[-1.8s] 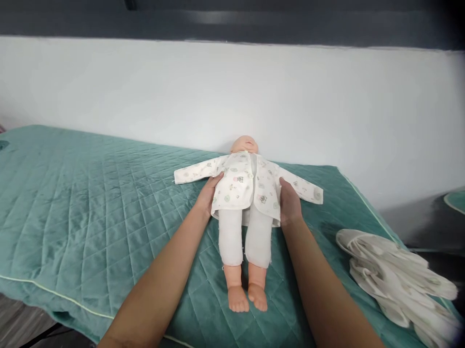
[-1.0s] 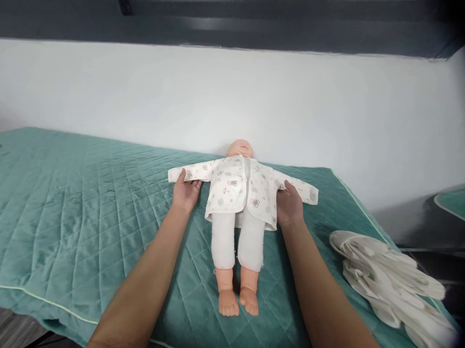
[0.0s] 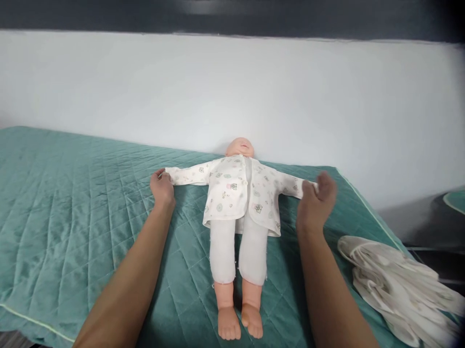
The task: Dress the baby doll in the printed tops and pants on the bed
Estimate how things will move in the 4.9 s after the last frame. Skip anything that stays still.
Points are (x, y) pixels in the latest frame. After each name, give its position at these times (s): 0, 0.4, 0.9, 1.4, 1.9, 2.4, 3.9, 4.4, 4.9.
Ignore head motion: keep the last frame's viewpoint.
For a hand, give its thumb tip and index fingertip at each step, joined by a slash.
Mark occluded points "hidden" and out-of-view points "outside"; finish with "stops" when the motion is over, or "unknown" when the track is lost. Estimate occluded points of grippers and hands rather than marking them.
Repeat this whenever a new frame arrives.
white printed baby top: (243, 189) (240, 191) (238, 190) (243, 191) (245, 193) (244, 193) (249, 205) (161, 272) (161, 272)
white printed baby pants: (398, 288) (398, 288) (398, 288) (398, 288) (398, 288) (398, 288) (398, 288) (423, 315) outside
left hand: (167, 171)/(166, 167) (176, 175)/(171, 163) (184, 179)/(185, 168) (203, 215)/(212, 202) (205, 219)/(215, 207) (207, 222)/(208, 204) (198, 220)/(189, 244) (234, 263)/(214, 282) (261, 312)/(257, 293)
right hand: (306, 183)/(320, 174) (247, 165)/(253, 168) (244, 167)/(243, 165) (262, 259)/(262, 231) (276, 233)/(274, 214) (279, 236)/(281, 216) (412, 274)/(438, 287) (404, 249)/(463, 288) unknown

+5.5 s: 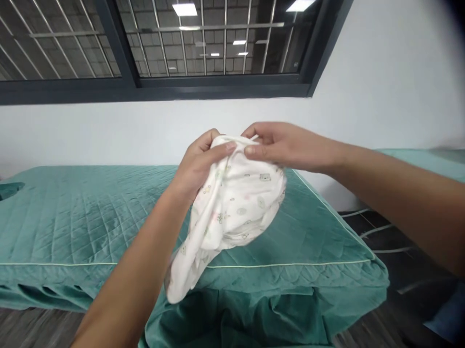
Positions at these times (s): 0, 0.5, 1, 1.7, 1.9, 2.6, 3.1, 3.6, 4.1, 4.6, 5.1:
white printed baby pants: (231, 205) (228, 193) (223, 193) (224, 199) (231, 201) (232, 201) (228, 201) (231, 229) (234, 235) (233, 216) (230, 206)
left hand: (235, 142)/(219, 151) (220, 145)/(218, 141) (222, 142)/(216, 151) (230, 165)/(231, 165) (243, 185)/(243, 181) (230, 185)/(234, 181) (232, 188)/(240, 188) (239, 212)/(236, 215) (247, 222)/(249, 224) (233, 206)/(234, 201) (227, 189)/(231, 186)
right hand: (241, 155)/(241, 152) (228, 142)/(232, 148) (234, 151)/(236, 160) (228, 163)/(226, 172) (237, 152)/(233, 163) (240, 173)/(234, 176) (244, 168)/(233, 168) (239, 225)/(232, 222) (243, 229)/(243, 219) (247, 213)/(249, 206) (247, 196)/(245, 195)

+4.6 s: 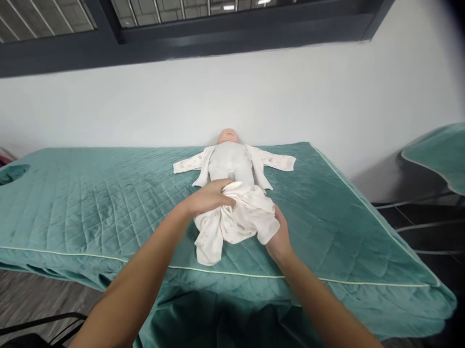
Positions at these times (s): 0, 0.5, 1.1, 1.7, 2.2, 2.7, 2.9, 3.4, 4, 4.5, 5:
white printed baby pants: (236, 216) (234, 201) (222, 202) (223, 199) (222, 201) stops
left hand: (236, 203)/(239, 195) (232, 179)/(237, 175) (218, 185)/(223, 176) (218, 186)/(225, 178) (215, 179)/(222, 177) (217, 181)/(222, 178) (218, 183)/(222, 176) (222, 195)/(221, 167) (213, 182)/(211, 175) (212, 189)/(218, 171) (214, 187)/(212, 174)
right hand: (256, 212)/(258, 202) (257, 187)/(255, 186) (223, 188)/(225, 182) (229, 175)/(232, 171) (223, 180)/(222, 181) (221, 181)/(223, 179) (226, 179)/(231, 177) (223, 176)/(228, 175) (220, 189)/(213, 182) (219, 178)/(217, 177) (219, 187)/(210, 182)

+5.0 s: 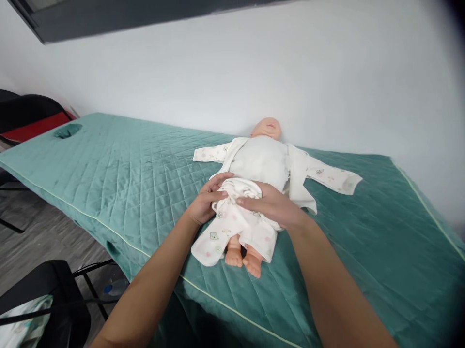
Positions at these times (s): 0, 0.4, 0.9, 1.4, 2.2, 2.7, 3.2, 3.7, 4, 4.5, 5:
white printed baby pants: (236, 218) (235, 217) (242, 214) (236, 217) (248, 213) (244, 215) (245, 224) (245, 233) (245, 243) (241, 258) (236, 250)
left hand: (230, 194)/(233, 175) (230, 188)/(232, 176) (241, 204)/(240, 183) (233, 200)/(228, 190) (239, 210)/(244, 190) (231, 198)/(234, 180) (232, 214)/(237, 196) (238, 221)/(245, 218) (236, 240)/(242, 227) (230, 271)/(227, 259) (219, 256)/(222, 252)
right hand: (236, 200)/(226, 187) (236, 203)/(229, 196) (243, 183)/(240, 180) (233, 222)/(223, 203) (238, 198)/(231, 189) (236, 213)/(224, 196) (241, 213)/(228, 200) (239, 218)/(239, 213) (244, 222)/(241, 222) (239, 237)/(240, 235) (237, 229)/(245, 233)

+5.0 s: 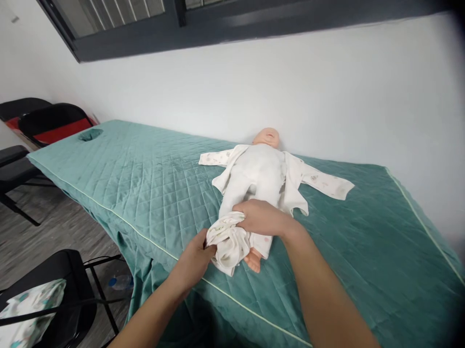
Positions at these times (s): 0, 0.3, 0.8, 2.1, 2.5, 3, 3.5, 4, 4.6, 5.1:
white printed baby pants: (232, 242) (233, 239) (229, 228) (241, 219) (242, 223) (242, 223) (242, 223) (242, 223) (240, 227) (240, 221)
left hand: (217, 246)/(220, 243) (219, 244)/(221, 241) (212, 218)/(214, 210) (216, 193)/(221, 198) (217, 188)/(215, 189) (235, 162)/(233, 161) (220, 158)/(216, 161) (223, 164)/(223, 166) (234, 218)/(235, 214) (238, 197)/(234, 199)
right hand: (233, 222)/(241, 226) (235, 220)/(239, 223) (235, 225)/(231, 217) (246, 184)/(245, 195) (246, 189)/(245, 190) (295, 181)/(300, 185) (307, 180)/(310, 186) (304, 182)/(305, 185) (253, 201)/(255, 209) (240, 206)/(249, 213)

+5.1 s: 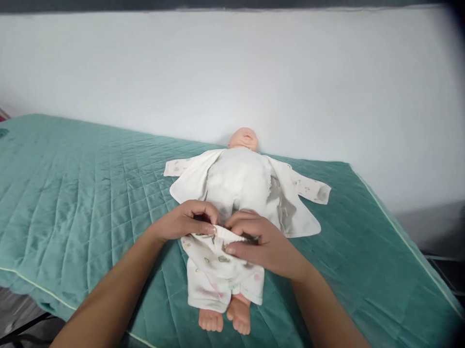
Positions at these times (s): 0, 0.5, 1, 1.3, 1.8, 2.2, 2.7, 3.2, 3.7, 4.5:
white printed baby pants: (224, 267) (230, 245) (229, 238) (229, 239) (223, 231) (221, 232) (228, 233) (229, 236) (230, 234) (234, 234)
left hand: (218, 230)/(213, 230) (203, 195)/(197, 198) (208, 194)/(206, 188) (233, 203)/(229, 195) (203, 171)/(198, 178) (210, 178)/(204, 186) (209, 179)/(206, 187) (213, 188)/(198, 197) (211, 193)/(211, 193) (217, 192)/(214, 196)
right hand: (222, 249)/(236, 254) (269, 204)/(277, 220) (263, 202)/(261, 208) (258, 201)/(255, 204) (264, 196)/(261, 205) (260, 211)/(260, 203) (262, 203)/(265, 196) (261, 207)/(264, 202) (259, 209)/(260, 201) (256, 203)/(261, 196)

